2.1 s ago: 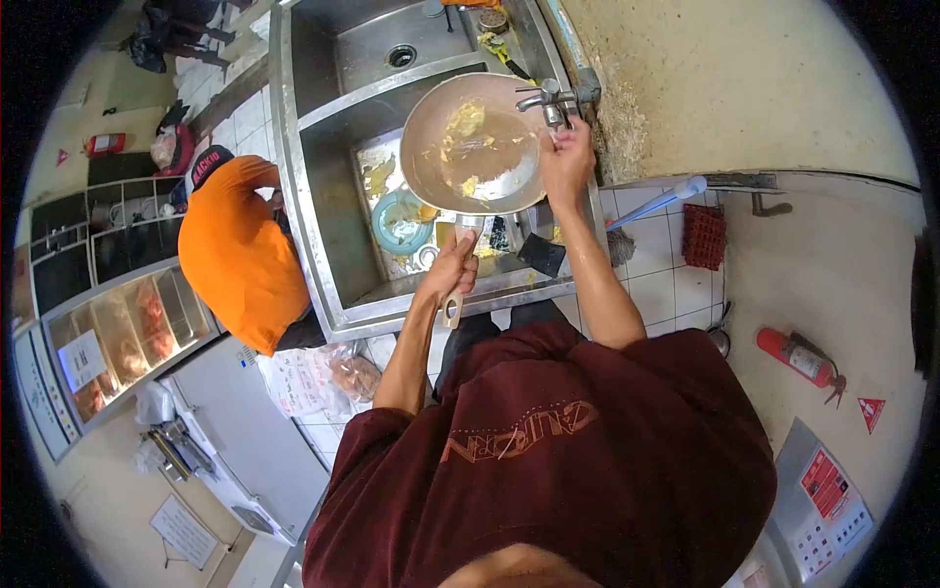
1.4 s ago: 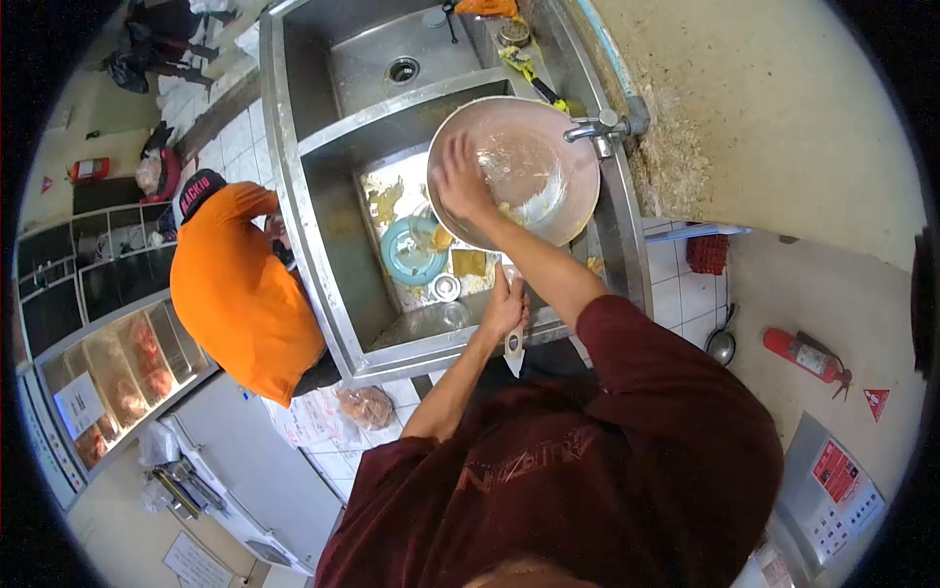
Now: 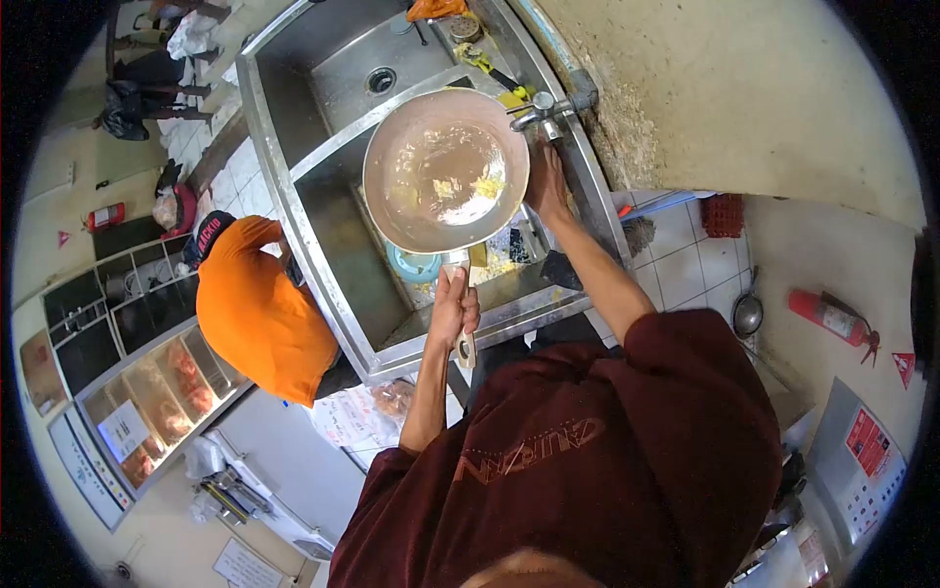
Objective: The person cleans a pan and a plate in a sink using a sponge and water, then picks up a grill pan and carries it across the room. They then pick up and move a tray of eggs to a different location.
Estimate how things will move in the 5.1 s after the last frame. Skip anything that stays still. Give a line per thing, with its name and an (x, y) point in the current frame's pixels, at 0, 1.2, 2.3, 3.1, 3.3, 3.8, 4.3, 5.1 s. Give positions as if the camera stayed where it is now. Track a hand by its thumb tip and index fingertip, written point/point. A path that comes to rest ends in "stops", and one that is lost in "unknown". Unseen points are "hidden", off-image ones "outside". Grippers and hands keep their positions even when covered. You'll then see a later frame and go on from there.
beige frying pan: (446, 171) (483, 171) (488, 176) (482, 169) (464, 177) (442, 201) (475, 178) (482, 164)
yellow sponge: hidden (491, 138) (529, 147) (447, 175) (407, 199) (368, 227) (493, 137) hidden
left hand: (461, 269)/(465, 272) (507, 260)/(507, 263) (519, 265)/(517, 263) (505, 255)/(509, 263) (470, 266)/(487, 272) (455, 279)/(464, 286) (501, 267)/(499, 271) (507, 255)/(504, 254)
right hand: (528, 165)/(533, 142) (496, 148)/(506, 136) (518, 165)/(522, 160) (453, 176)/(453, 169) (413, 205)/(410, 198) (374, 233)/(373, 222) (491, 143)/(499, 133) (440, 155)/(441, 145)

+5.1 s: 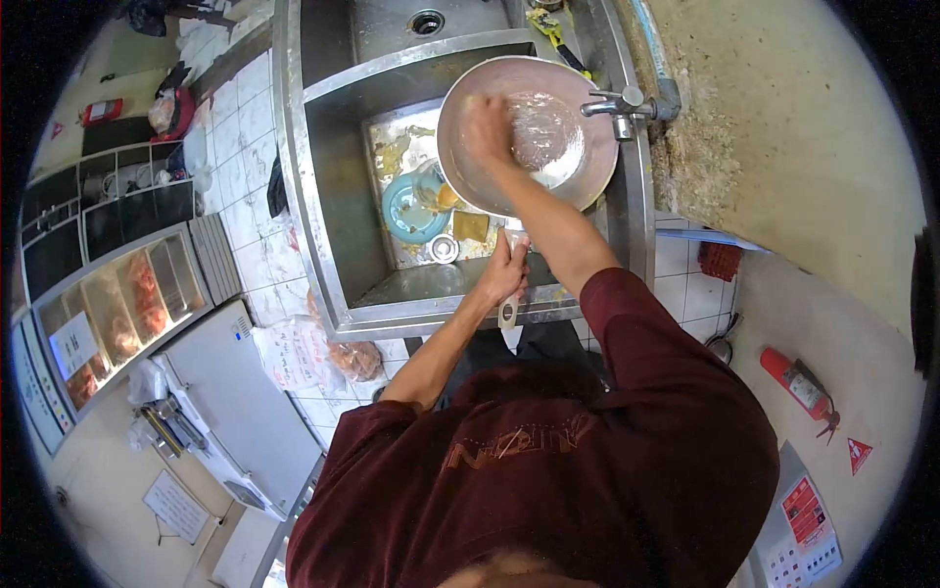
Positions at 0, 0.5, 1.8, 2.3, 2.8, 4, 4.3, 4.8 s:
beige frying pan: (527, 137) (528, 133) (520, 118) (520, 119) (517, 119) (515, 118) (519, 120) (528, 111)
yellow sponge: hidden hidden (494, 181) hidden hidden hidden hidden (556, 121)
left hand: (527, 241)/(522, 239) (527, 237)/(516, 225) (525, 221)/(514, 219) (528, 221)/(518, 222) (527, 220)/(517, 220) (530, 218)/(521, 221) (537, 222)/(527, 221) (535, 212)/(526, 219)
right hand: (481, 113)/(485, 104) (454, 154)/(457, 155) (501, 177)/(503, 175) (515, 187)/(519, 188) (563, 95)/(565, 87) (453, 162)/(455, 146) (562, 120)/(563, 112) (564, 99)/(538, 91)

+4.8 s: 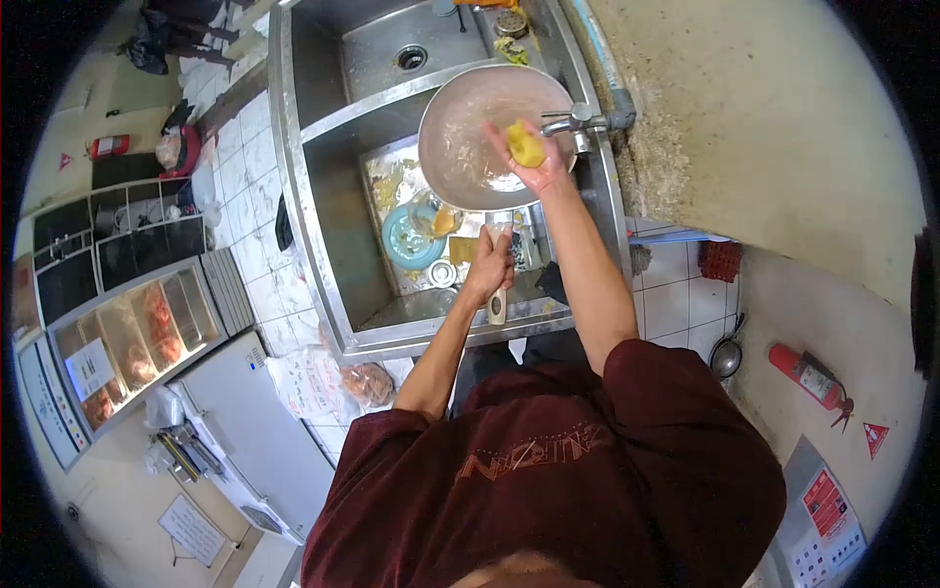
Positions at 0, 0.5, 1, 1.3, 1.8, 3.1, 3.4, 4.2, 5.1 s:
beige frying pan: (496, 138) (500, 141) (494, 143) (497, 147) (471, 167) (414, 229) (407, 240) (353, 287) (355, 350)
yellow sponge: (524, 144) (532, 142) (528, 168) (563, 222) hidden (542, 131) stops
left hand: (510, 231)/(504, 238) (514, 232)/(508, 237) (506, 235)/(505, 237) (521, 236)/(515, 240) (481, 262)/(479, 270) (427, 310)/(444, 314) (432, 309)/(448, 317) (373, 373)/(379, 364) (399, 440)/(405, 431)
right hand: (530, 122)/(506, 117) (555, 107)/(544, 102) (522, 162)/(530, 146) (564, 216)/(584, 199) (544, 164)/(557, 144) (563, 142)/(579, 148) (597, 130)/(559, 141) (457, 220)/(455, 227) (455, 200)/(459, 198)

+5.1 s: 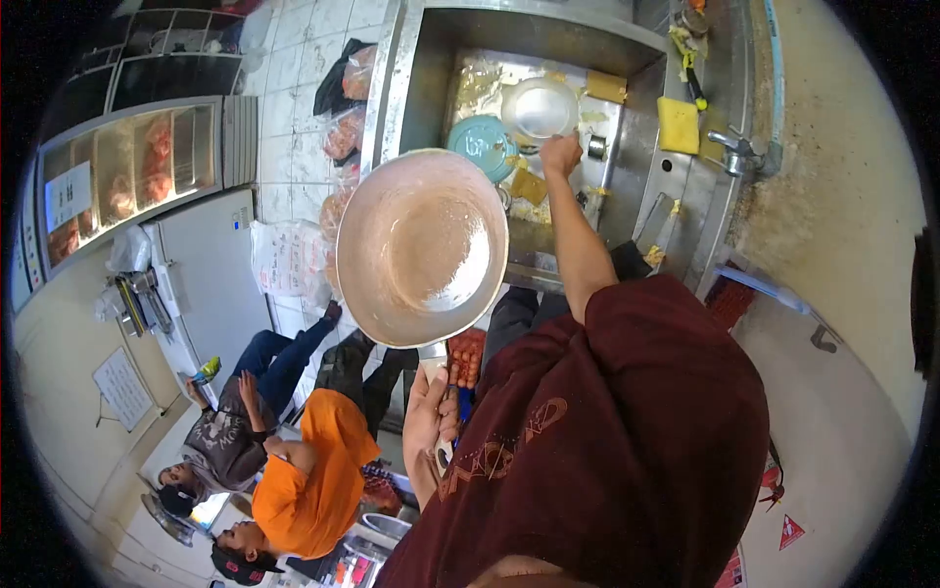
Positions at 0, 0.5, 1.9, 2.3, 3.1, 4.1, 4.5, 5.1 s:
beige frying pan: (423, 247) (410, 258) (426, 279) (428, 264) (445, 220) (419, 182) (418, 216) (508, 300)
light blue plate: (482, 146) (482, 146) (456, 147) (513, 117) (561, 111) (562, 92) (570, 104) (642, 320)
clear round plastic lid: (539, 110) outside hidden outside outside outside outside hidden
left hand: (443, 370)/(446, 360) (440, 373)/(443, 365) (458, 385)/(457, 371) (456, 379)/(455, 360) (468, 342)/(462, 326) (430, 324)/(407, 305) (448, 345)/(440, 338) (444, 350)/(432, 352)
right hand: (556, 137)/(559, 137) (596, 12)/(604, 15) (465, 151)/(470, 146) (527, 140)/(522, 134) (582, 121)/(582, 120) (600, 113)/(603, 110) (557, 139)/(572, 116) (612, 318)/(640, 302)

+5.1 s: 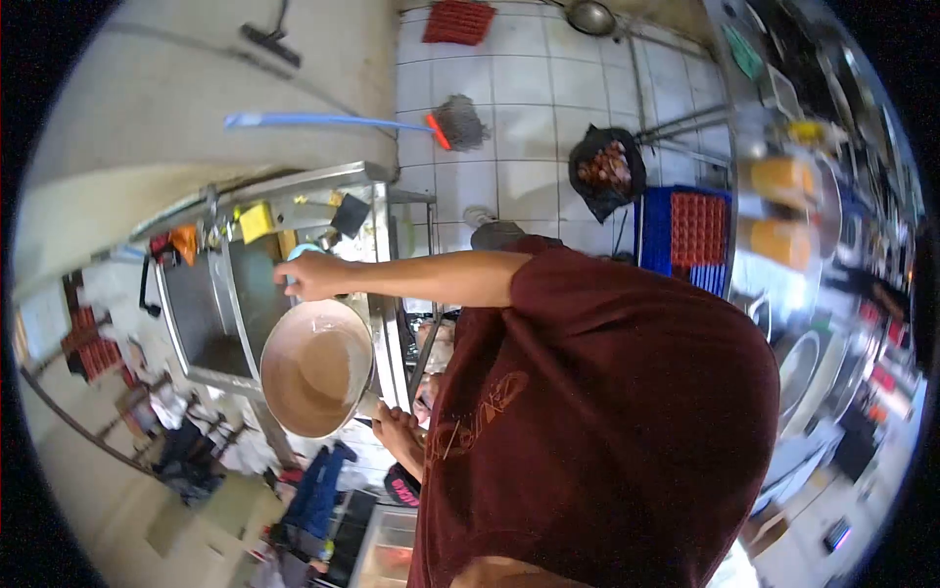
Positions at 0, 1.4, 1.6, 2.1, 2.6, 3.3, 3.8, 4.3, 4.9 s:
beige frying pan: (316, 367) outside outside outside outside outside (810, 24) stops
square dark grill pan: hidden (803, 20) (803, 20) (803, 20) outside hidden hidden hidden outside
left hand: (377, 402)/(383, 410) outside outside outside outside outside (796, 11)/(794, 8) outside outside
right hand: (304, 289)/(285, 274) (686, 113)/(685, 116) (709, 66)/(702, 68) outside outside/(769, 0) (798, 12)/(786, 10) (806, 21)/(795, 18) (791, 13)/(783, 13) outside

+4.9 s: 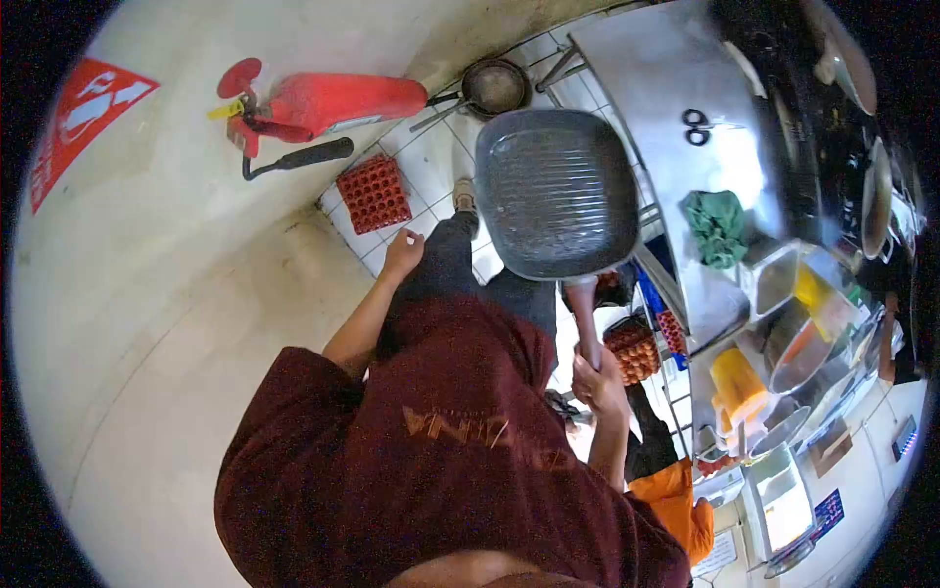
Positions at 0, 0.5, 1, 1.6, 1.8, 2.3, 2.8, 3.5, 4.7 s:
square dark grill pan: (557, 193) (481, 119) (455, 153) (441, 125) (443, 122) (443, 122) (443, 122) hidden hidden
slotted spatula with black handle: (723, 337) (723, 337) (723, 337) (723, 337) (723, 337) (723, 337) (723, 337) (866, 244) (886, 142)
left hand: (423, 238)/(415, 239) (447, 240)/(427, 236) (445, 241)/(428, 237) (441, 235)/(426, 231) (444, 227)/(429, 225) (440, 211)/(433, 205) (551, 217)/(548, 206) (777, 73)/(762, 69) (733, 229)/(727, 219)
right hand: (577, 355)/(576, 353) (467, 188)/(472, 191) (455, 221)/(461, 221) (467, 172)/(479, 173) (488, 187)/(494, 188) (595, 296)/(601, 292) (716, 362)/(717, 370) (834, 296)/(835, 292) (514, 360)/(506, 359)

